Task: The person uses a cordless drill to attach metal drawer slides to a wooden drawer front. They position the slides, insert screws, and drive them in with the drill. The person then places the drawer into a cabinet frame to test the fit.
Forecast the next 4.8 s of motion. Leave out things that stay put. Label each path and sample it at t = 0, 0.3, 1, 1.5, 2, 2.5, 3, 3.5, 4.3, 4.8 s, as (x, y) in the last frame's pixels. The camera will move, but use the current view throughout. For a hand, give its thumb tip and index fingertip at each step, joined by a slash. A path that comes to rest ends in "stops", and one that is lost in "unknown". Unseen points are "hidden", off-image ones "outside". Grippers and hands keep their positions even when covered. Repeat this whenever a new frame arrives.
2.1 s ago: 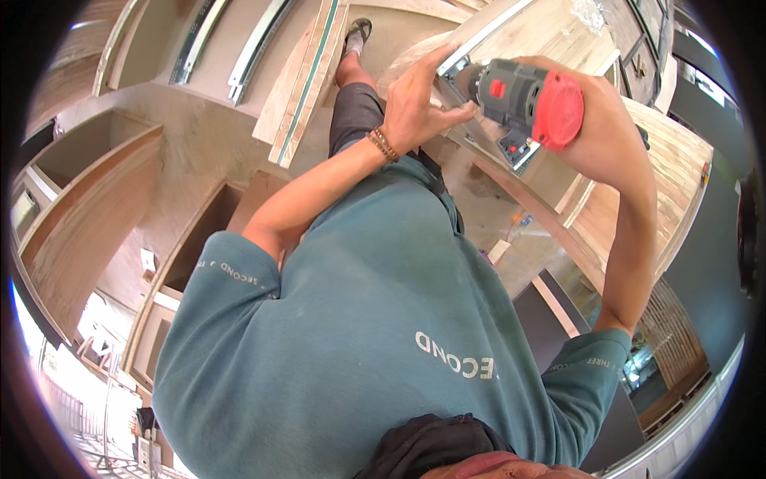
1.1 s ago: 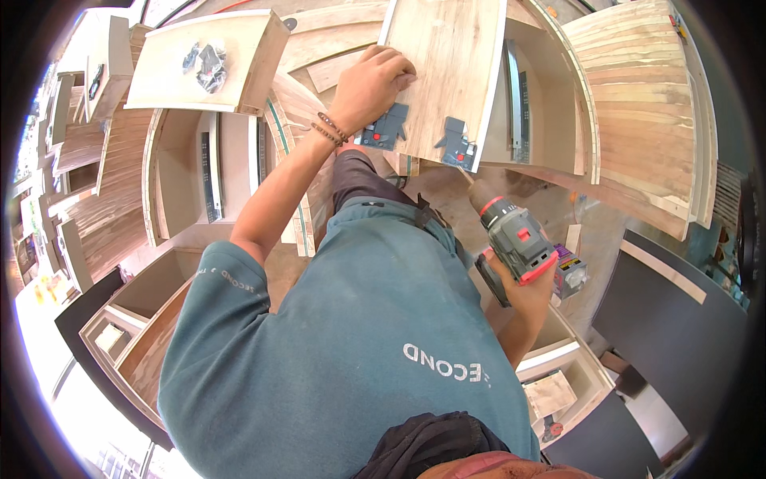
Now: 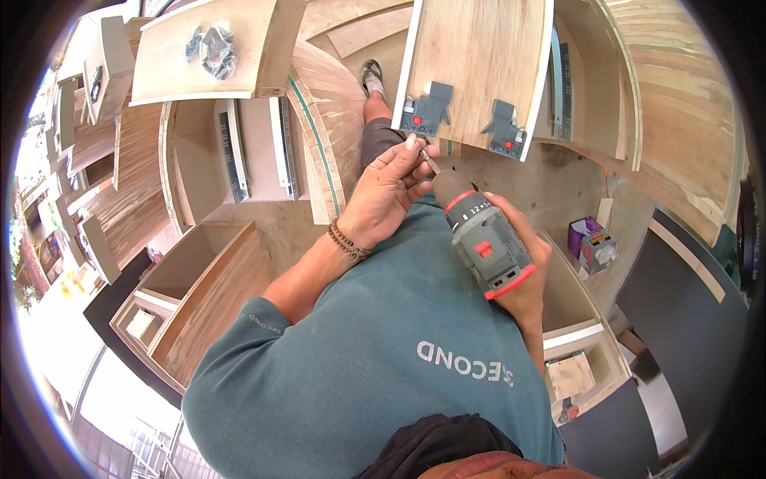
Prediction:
grey and red cordless drill: (487, 245) (493, 239) (495, 210) (495, 192) (487, 183) (488, 185) (486, 175) (479, 171) (461, 170) (523, 221)
wooden drawer box: (476, 66) (476, 66) (476, 66) (476, 66) (476, 66) (479, 62) (481, 62) (485, 60) (482, 54) (471, 25)
small screw: (419, 147) (434, 148) (435, 138) (436, 137) hidden hidden hidden hidden hidden hidden
left hand: (408, 142)/(421, 144) (423, 143)/(440, 149) (427, 139)/(453, 140) (428, 138)/(458, 143) (393, 71)/(396, 80) (407, 70)/(432, 91) (408, 71)/(429, 89) (408, 72)/(430, 93) (402, 76)/(420, 84) (379, 79)/(403, 83)
right hand: (471, 249)/(491, 194) (475, 247)/(497, 190) (483, 229)/(494, 159) (484, 213)/(490, 146) (481, 206)/(481, 136) (485, 206)/(482, 140) (494, 192)/(479, 136) (488, 188)/(474, 134) (477, 185)/(476, 137) (514, 250)/(549, 159)

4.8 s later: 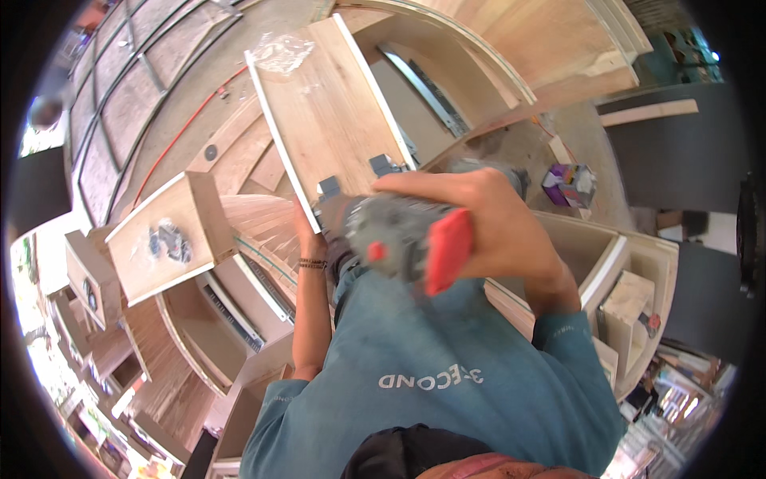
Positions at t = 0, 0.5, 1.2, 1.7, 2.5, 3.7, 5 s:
grey and red cordless drill: (401, 237) (546, 190) outside outside stops
wooden drawer box: (329, 114) (331, 124) (336, 118) (324, 108) (332, 121) (539, 132) (434, 111)
empty clear plastic bag: (281, 53) (281, 53) (281, 53) (281, 53) (204, 110) hidden hidden
left hand: (298, 199)/(318, 190) (317, 179)/(307, 173) (327, 174)/(297, 167) (332, 119)/(260, 88) (207, 99)/(215, 104) (439, 102)/(461, 100) (432, 150)/(398, 136)
right hand: (418, 259)/(386, 185) (514, 203)/(523, 173) (378, 1)/outside outside (391, 138)/(379, 146) (591, 155)/(563, 134) (474, 124)/(481, 120)

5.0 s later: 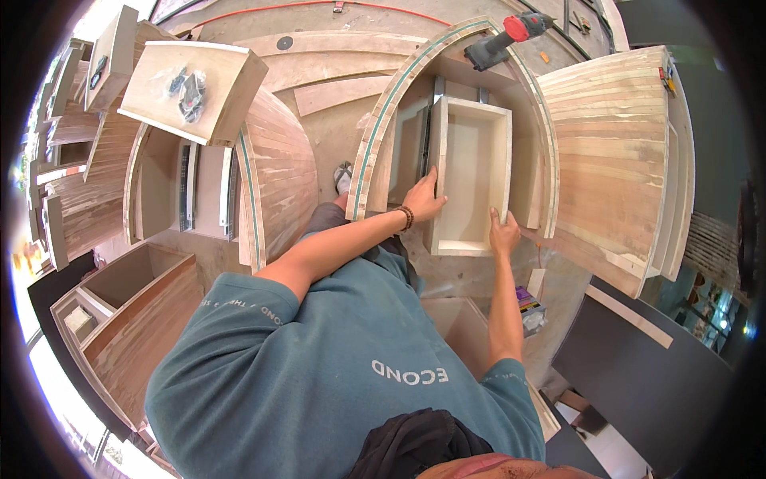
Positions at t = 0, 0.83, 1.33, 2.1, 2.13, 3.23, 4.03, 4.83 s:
wooden drawer box: (472, 177) (467, 166) (460, 154) (457, 148) (458, 148) (464, 151) stops
clear plastic packet for drawer clips: (193, 97) (193, 97) (193, 97) (193, 97) (193, 97) (190, 94) (213, 224) (222, 247)
left hand: (444, 199)/(430, 166) (440, 171)/(426, 144) (435, 147)/(421, 124) (410, 198)/(400, 193) (407, 200)/(397, 195) (201, 99)/(192, 87) (204, 204)/(215, 198) (209, 237)/(217, 232)
right hand: (493, 209)/(500, 210) (484, 199)/(494, 201) (481, 178)/(491, 181) (486, 173)/(499, 167) (486, 170)/(500, 165) (289, 209)/(293, 191) (235, 220)/(241, 215) (239, 213)/(257, 209)

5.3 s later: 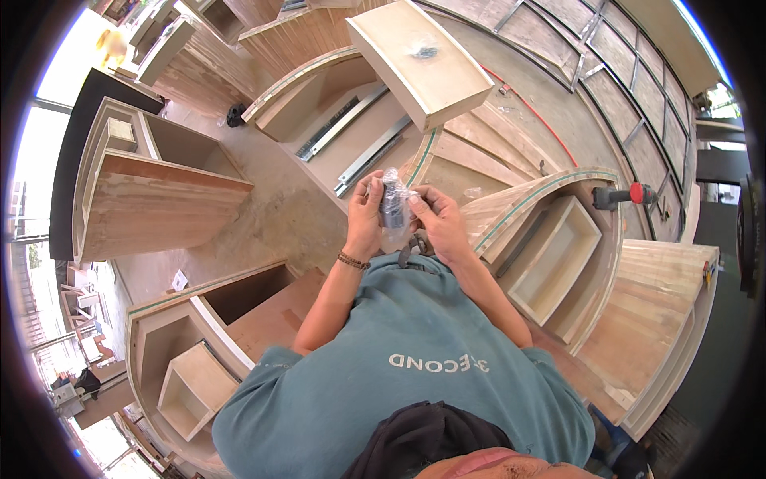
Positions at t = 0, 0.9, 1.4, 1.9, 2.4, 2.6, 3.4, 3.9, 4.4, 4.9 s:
clear plastic packet for drawer clips: (395, 206) (331, 199) (311, 197) (271, 177) (328, 196) (340, 210) (362, 211) (365, 206) (363, 200) (381, 212)
left hand: (368, 176)/(384, 179) (310, 175)/(324, 186) (283, 172)/(305, 181) (245, 164)/(262, 164) (318, 161)/(340, 174) (336, 170)/(358, 186) (357, 172)/(365, 200) (358, 168)/(371, 187) (371, 213)/(374, 188) (385, 228)/(377, 179)
right hand: (409, 200)/(403, 199) (314, 217)/(332, 224) (304, 224)/(329, 226) (353, 222)/(367, 227) (330, 202)/(326, 187) (351, 190)/(353, 171) (363, 189)/(376, 193) (379, 167)/(392, 173) (372, 190)/(374, 187) (386, 189)/(388, 193)

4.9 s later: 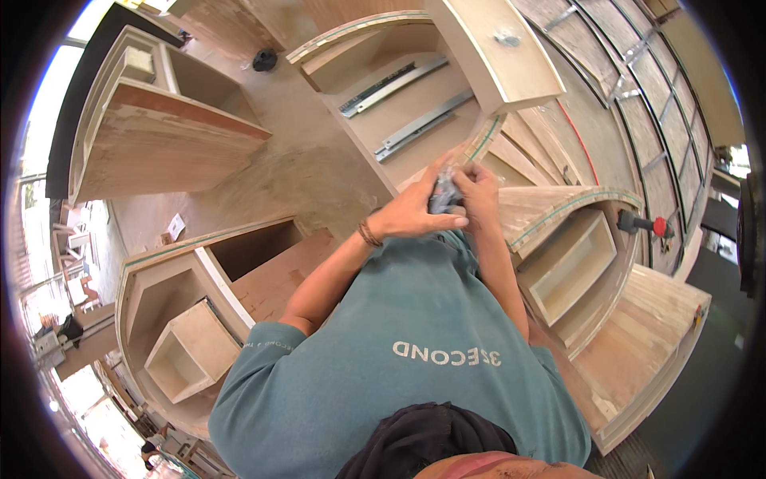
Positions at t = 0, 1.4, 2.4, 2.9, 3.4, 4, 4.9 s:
clear plastic packet for drawer clips: (445, 192) (399, 198) (416, 226) (451, 223) (364, 187) hidden hidden
grey drawer locking clip: hidden hidden hidden hidden (533, 125) (503, 68) (503, 68)
grey drawer locking clip: hidden hidden hidden hidden (551, 115) (537, 73) (531, 90)
left hand: (456, 211)/(451, 157) (402, 159)/(393, 170) (417, 201)/(416, 195) (449, 228)/(449, 216) (354, 189)/(342, 189) (296, 197)/(291, 201) (516, 110)/(514, 90)
right hand: (453, 168)/(452, 173) (404, 186)/(398, 181) (426, 204)/(417, 205) (454, 200)/(444, 195) (548, 104)/(538, 110) (545, 67)/(539, 66) (530, 101)/(534, 92)

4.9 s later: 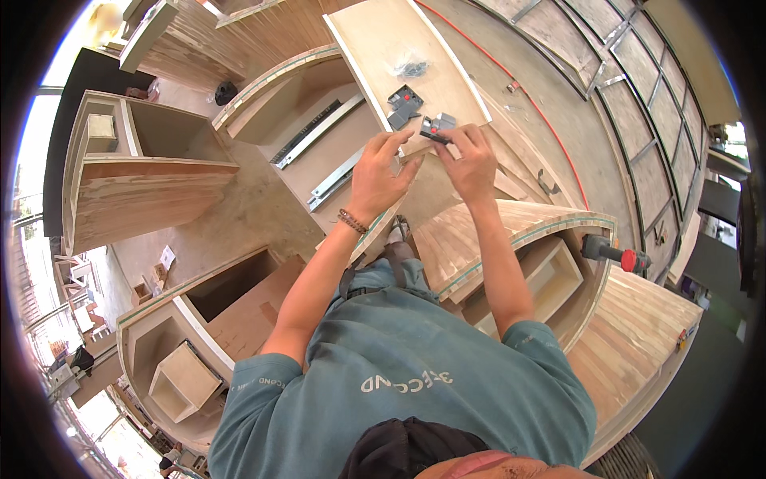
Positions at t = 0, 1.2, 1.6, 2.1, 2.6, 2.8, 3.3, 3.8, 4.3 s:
grey drawer locking clip: (403, 107) (402, 105) (402, 106) (402, 104) (382, 85) (379, 93) (404, 107) (449, 125) (457, 108)
grey drawer locking clip: (438, 128) (462, 113) (448, 110) (452, 112) (422, 122) (412, 127) (418, 135) (418, 135) (410, 128)
left hand: (415, 161)/(411, 136) (407, 128)/(400, 108) (407, 130)/(399, 108) (406, 130)/(400, 108) (393, 105)/(377, 93) (387, 112)/(371, 101) (408, 129)/(394, 112) (424, 119)/(418, 101) (415, 131)/(415, 118)
right hand: (438, 143)/(442, 131) (458, 131)/(473, 121) (449, 120)/(450, 102) (445, 127)/(464, 105) (419, 137)/(435, 129) (411, 141)/(427, 133) (433, 126)/(444, 124) (461, 128)/(463, 124) (476, 117)/(483, 120)

